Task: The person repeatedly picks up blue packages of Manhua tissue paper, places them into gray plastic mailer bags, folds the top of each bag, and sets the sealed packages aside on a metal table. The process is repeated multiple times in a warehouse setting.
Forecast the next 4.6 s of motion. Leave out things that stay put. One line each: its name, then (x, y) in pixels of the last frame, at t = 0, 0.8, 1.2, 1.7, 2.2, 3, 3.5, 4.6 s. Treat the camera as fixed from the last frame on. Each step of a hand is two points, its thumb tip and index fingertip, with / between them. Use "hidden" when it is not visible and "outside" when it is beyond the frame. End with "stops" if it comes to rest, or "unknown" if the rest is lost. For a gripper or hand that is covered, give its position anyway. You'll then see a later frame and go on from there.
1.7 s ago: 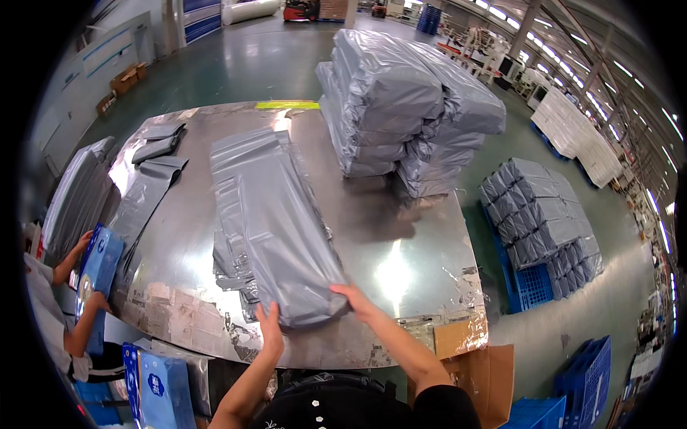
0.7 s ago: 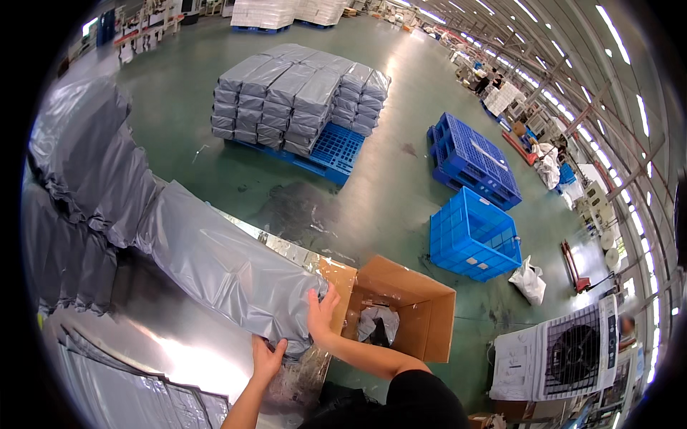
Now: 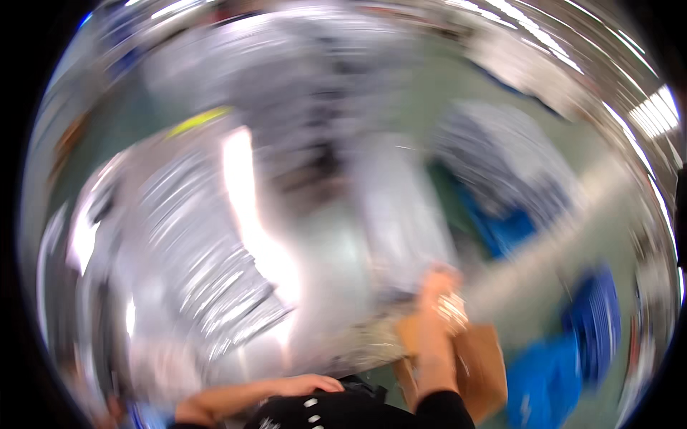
blue Manhua tissue pack: (150, 416) outside (175, 404) (142, 340) (149, 328) (245, 314) (227, 312) (287, 397)
gray plastic mailer bag: (193, 236) (193, 236) (193, 236) (193, 236) (193, 236) (189, 211) (191, 207) (189, 226)
left hand: (325, 399)/(340, 396) outside outside (151, 402)/(157, 399) (234, 388)/(226, 380) (192, 262)/(191, 262) (165, 254)/(162, 248) (188, 294)/(183, 286)
right hand: (448, 267)/(465, 267) (220, 363)/(216, 363) (229, 406)/(225, 402) (261, 379)/(259, 375) (241, 299)/(240, 294) (303, 364)/(303, 341) (217, 271)/(223, 247) (236, 261)/(239, 257)

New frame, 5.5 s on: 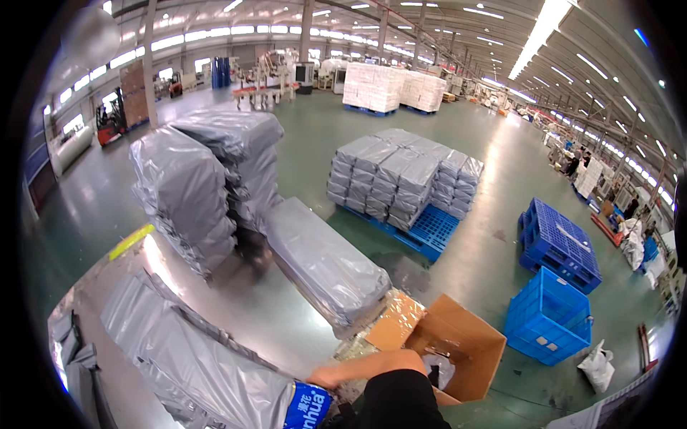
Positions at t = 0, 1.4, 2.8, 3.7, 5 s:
gray plastic mailer bag: (199, 359) (192, 365) (195, 364) (191, 364) (181, 384)
left hand: (265, 425)/(258, 422) outside/(248, 428) outside outside/(268, 415) outside
right hand: (312, 388)/(311, 388) (286, 426)/(284, 422) (387, 377)/(388, 375) (295, 425)/(289, 423) (257, 406)/(230, 378)

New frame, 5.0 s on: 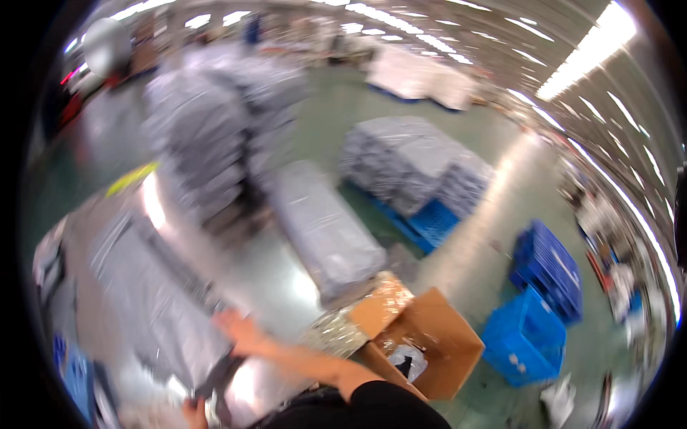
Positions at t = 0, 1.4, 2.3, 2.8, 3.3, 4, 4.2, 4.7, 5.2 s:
gray plastic mailer bag: (166, 311) (169, 288) (349, 217) (330, 208) stops
blue Manhua tissue pack: hidden hidden hidden hidden hidden outside outside (119, 399) (192, 328)
left hand: (200, 394)/(197, 392) (176, 345)/(179, 340) (366, 280)/(356, 282) (281, 306)/(279, 303) unknown
right hand: (236, 352)/(218, 317) (214, 295)/(205, 280) (364, 306)/(365, 294) (310, 324)/(310, 321) (238, 331)/(241, 336) (225, 390)/(231, 391) (225, 406)/(228, 405) (257, 373)/(262, 375) (248, 359)/(245, 341)

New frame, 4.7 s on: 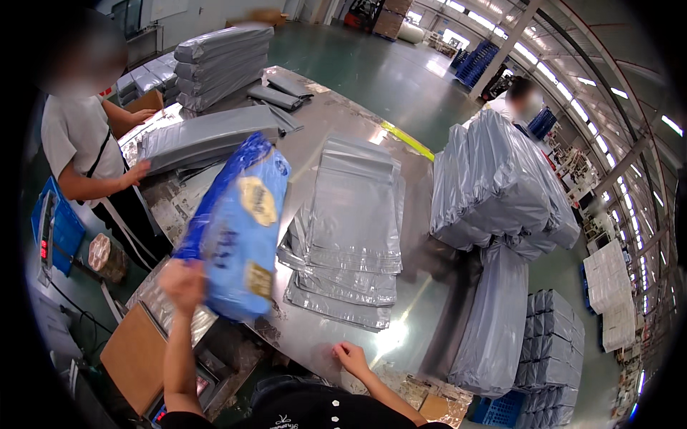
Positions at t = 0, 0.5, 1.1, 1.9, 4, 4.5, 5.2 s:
blue Manhua tissue pack: (236, 227) (338, 272) (361, 314) (349, 303) hidden hidden hidden
gray plastic mailer bag: (356, 204) (356, 204) (357, 201) (361, 182) (356, 264) (355, 255) (356, 256)
left hand: (198, 265)/(195, 280) (305, 294)/(299, 288) (337, 239)/(344, 229) (354, 216)/(349, 218) (295, 343)/(290, 346) (292, 341)/(294, 336) (296, 345)/(290, 325)
right hand: (336, 346)/(334, 349) (349, 334)/(359, 323) (404, 241)/(415, 235) (366, 215)/(370, 205) (340, 338)/(341, 331) (300, 340)/(302, 337) (333, 355)/(337, 350)

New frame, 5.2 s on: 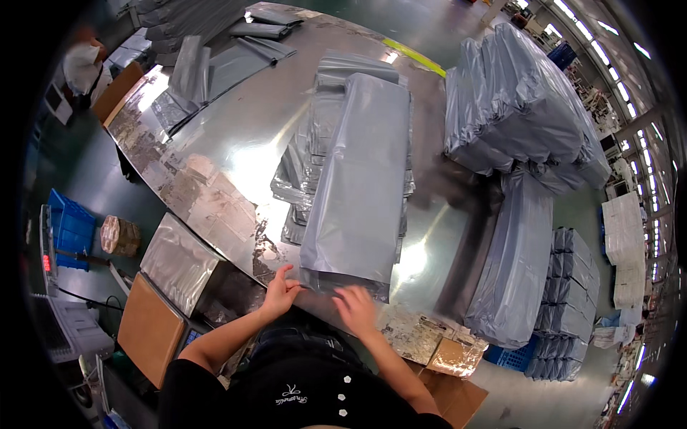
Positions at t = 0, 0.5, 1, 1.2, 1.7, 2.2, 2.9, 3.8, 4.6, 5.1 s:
gray plastic mailer bag: (360, 182) (357, 184) (365, 178) (367, 175) (357, 207) (352, 186) (536, 274) (544, 246) stops
blue Manhua tissue pack: hidden hidden hidden hidden hidden (125, 230) (125, 230) (125, 230) (205, 274) (337, 209)
left hand: (297, 289)/(290, 267) (284, 289)/(277, 267) (309, 268)/(318, 270) (296, 257)/(300, 256) (267, 300)/(268, 296) (289, 233)/(303, 232) (406, 395)/(428, 386) (413, 264)/(412, 263) (168, 259)/(163, 276) (299, 201)/(289, 215)
right hand: (335, 299)/(339, 293) (401, 335)/(403, 332) (391, 298)/(380, 286) (403, 283)/(397, 275) (394, 312)/(394, 310) (378, 260)/(382, 251) outside/(510, 410) (417, 307)/(413, 307) (246, 282)/(249, 272) (362, 238)/(373, 224)

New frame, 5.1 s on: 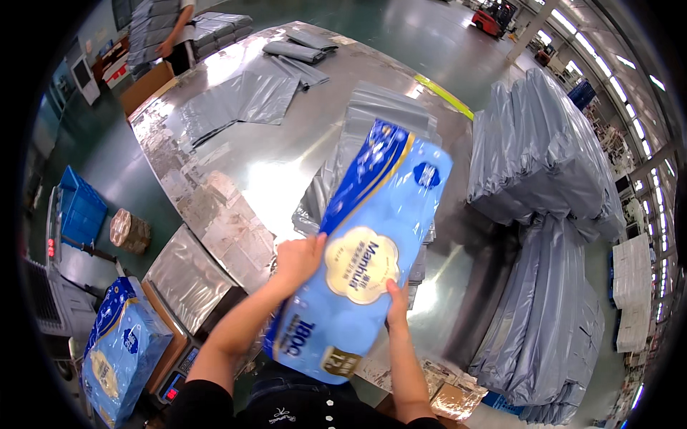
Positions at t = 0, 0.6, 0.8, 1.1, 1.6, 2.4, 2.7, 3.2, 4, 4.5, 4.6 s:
blue Manhua tissue pack: (360, 255) (372, 272) (373, 270) (371, 282) (371, 282) hidden hidden hidden hidden hidden hidden
gray plastic mailer bag: (376, 113) (392, 141) (401, 130) (399, 145) (393, 147) (384, 235) (405, 239) (431, 250) (419, 254) (413, 245) (412, 250)
left hand: (322, 243)/(310, 255) (363, 173)/(363, 171) (377, 168)/(377, 165) (365, 192)/(366, 188) (356, 207)/(356, 203) (316, 307)/(312, 308) (312, 324)/(309, 329) (311, 315)/(314, 318) (324, 303)/(330, 301) (315, 302)/(322, 293) (314, 301)/(318, 294)
right hand: (381, 285)/(392, 271) (406, 206)/(424, 194) (397, 173)/(410, 163) (442, 201)/(445, 197) (428, 225)/(427, 227) (410, 334)/(413, 337) (357, 329)/(358, 323) (314, 319)/(317, 318) (411, 341)/(403, 334) (416, 336)/(415, 329) (419, 335)/(417, 327)

